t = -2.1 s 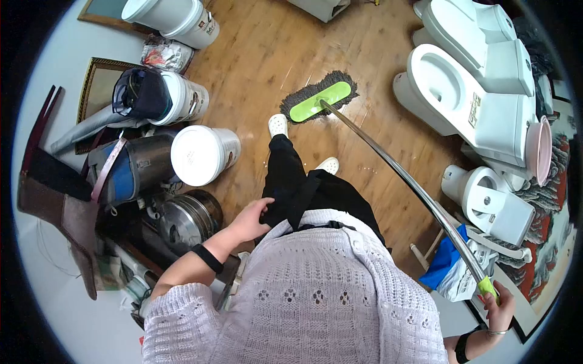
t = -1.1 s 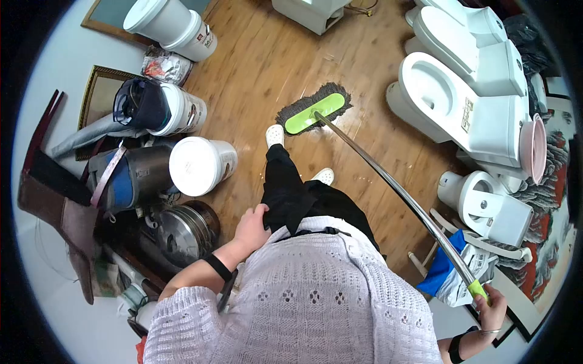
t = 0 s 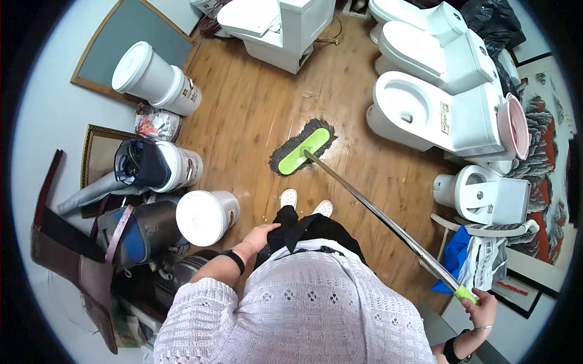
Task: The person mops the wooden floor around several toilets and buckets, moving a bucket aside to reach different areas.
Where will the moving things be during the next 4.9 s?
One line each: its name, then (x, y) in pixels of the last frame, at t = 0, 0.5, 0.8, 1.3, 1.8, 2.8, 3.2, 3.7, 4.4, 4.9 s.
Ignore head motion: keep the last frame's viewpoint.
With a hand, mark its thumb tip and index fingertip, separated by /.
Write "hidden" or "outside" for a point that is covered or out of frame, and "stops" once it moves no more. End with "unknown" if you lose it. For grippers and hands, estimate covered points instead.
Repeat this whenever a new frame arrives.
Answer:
mop with green head and metal handle: (369, 206) (357, 193) (354, 188) (356, 189) (355, 189) (349, 186) (304, 164) (371, 196) (333, 120) (254, 56)
left hand: (276, 236)/(280, 225) (255, 239)/(260, 226) (254, 237)/(259, 226) (258, 231)/(259, 224) (257, 246)/(262, 235) (384, 211)/(384, 211) (304, 166)/(307, 170) (397, 231)/(391, 231) (348, 139)/(346, 142) (273, 73)/(273, 77)
right hand: (464, 303)/(475, 293) (473, 296)/(483, 284) (480, 286)/(490, 273) (480, 287)/(490, 274) (481, 286)/(492, 272) (477, 326)/(478, 320) (386, 262)/(389, 239) (469, 314)/(473, 310) (428, 200)/(431, 199) (310, 66)/(322, 75)

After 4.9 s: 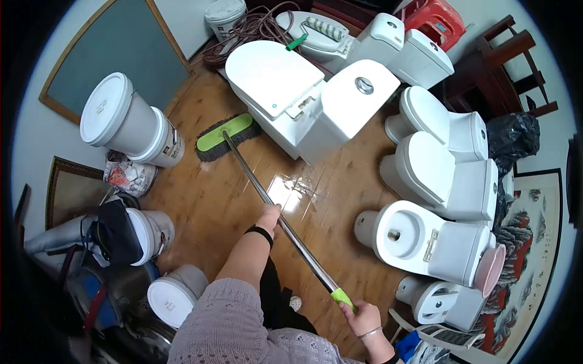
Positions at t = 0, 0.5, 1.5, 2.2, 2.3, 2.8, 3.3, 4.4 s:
mop with green head and metal handle: (265, 197) (215, 135) hidden (225, 168) (230, 175) (326, 292) (363, 332) (194, 281)
left hand: (280, 206)/(278, 210) (237, 154)/(233, 155) unknown
right hand: (343, 305)/(350, 309) (253, 203)/(259, 211) unknown

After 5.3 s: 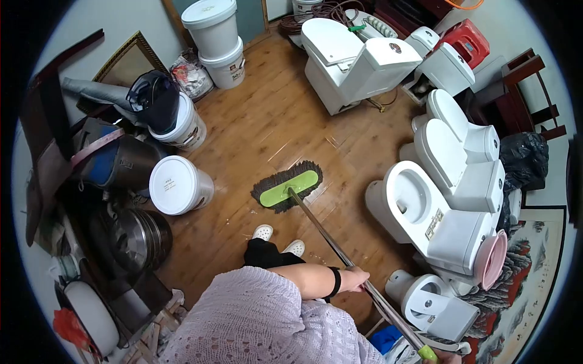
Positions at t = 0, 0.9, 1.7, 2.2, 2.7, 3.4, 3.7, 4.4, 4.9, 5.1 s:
mop with green head and metal handle: (332, 245) (236, 191) (288, 237) (246, 175) (266, 250) (242, 320) (260, 320) (207, 312) (246, 322) (246, 324)
left hand: (369, 276)/(367, 277) (261, 205)/(260, 206) (334, 270)/(332, 269) (276, 190)/(271, 192) (296, 263)/(288, 258) (260, 305)/(261, 307) (297, 311)/(298, 313) (236, 295)/(238, 298) (283, 310)/(283, 313) (283, 310)/(283, 313)
right hand: (436, 349)/(435, 345) (303, 299)/(316, 283) outside (286, 298)/(303, 278) outside/(345, 348) outside outside outside/(291, 356) outside outside

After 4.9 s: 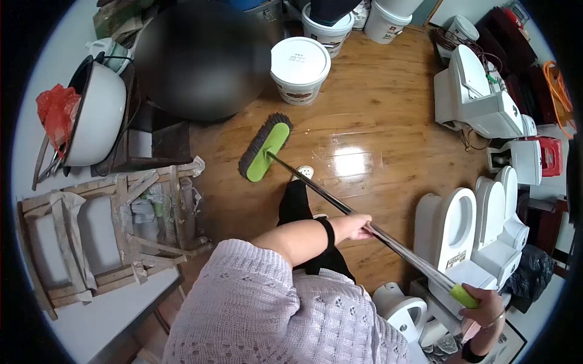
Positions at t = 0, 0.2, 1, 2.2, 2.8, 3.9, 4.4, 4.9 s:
mop with green head and metal handle: (339, 206) (338, 208) (238, 214) (240, 270) (244, 292) (249, 287) (338, 332) (305, 333)
left hand: (372, 220)/(370, 223) (374, 220)/(371, 223) (267, 224)/(268, 222) (271, 277)/(270, 274) (278, 306)/(277, 306) (270, 280)/(271, 279) (365, 329)/(362, 331) (313, 307)/(313, 309)
right hand: (463, 313)/(468, 287) (473, 310)/(476, 283) (303, 336)/(312, 313) outside outside outside outside outside

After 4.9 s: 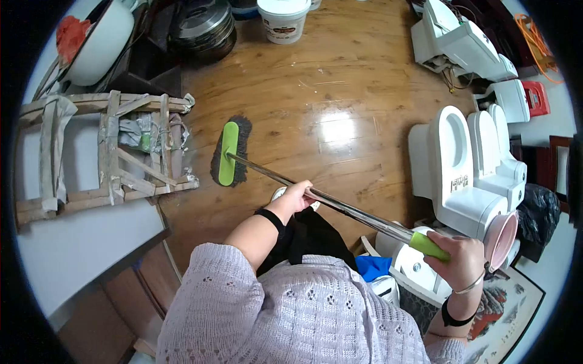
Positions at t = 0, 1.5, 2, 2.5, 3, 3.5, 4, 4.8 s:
mop with green head and metal handle: (304, 191) (309, 176) (292, 216) (343, 223) (377, 213) (337, 96) (321, 78) (360, 93)
left hand: (311, 184)/(312, 187) (329, 190)/(327, 191) (305, 210)/(308, 216) (348, 219)/(347, 227) (384, 235)/(379, 242) (337, 118)/(332, 125) (333, 114)/(329, 117) (357, 121)/(352, 123)
right hand: (431, 261)/(435, 237) (395, 306)/(406, 285) (446, 288)/(439, 255) (474, 295)/(479, 270) (439, 336)/(447, 325) (407, 212)/(413, 200) (414, 190)/(422, 181) (367, 205)/(372, 210)

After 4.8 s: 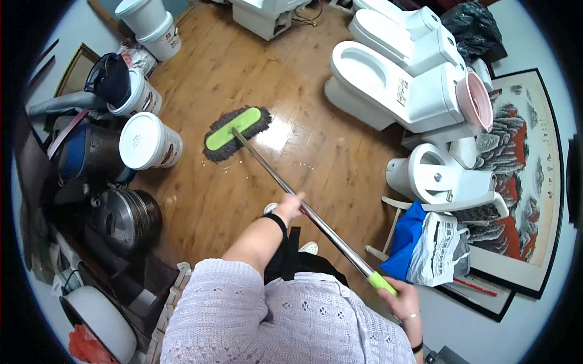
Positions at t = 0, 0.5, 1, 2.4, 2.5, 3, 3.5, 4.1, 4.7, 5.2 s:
mop with green head and metal handle: (287, 189) (328, 239) (390, 314) (355, 226) (363, 248) (381, 309) (409, 306) (418, 311) (373, 362) outside
left hand: (304, 194)/(302, 196) (325, 236)/(323, 235) (395, 328)/(391, 330) (342, 222)/(340, 222) (353, 249)/(350, 248) (377, 310)/(374, 312) (402, 278)/(402, 283) (415, 276)/(414, 277) (374, 330)/(375, 332) (355, 346)/(355, 347)
right hand: (380, 292)/(384, 281) (390, 326)/(395, 310) outside (387, 319)/(395, 307) (390, 338)/(396, 328) outside outside outside outside outside

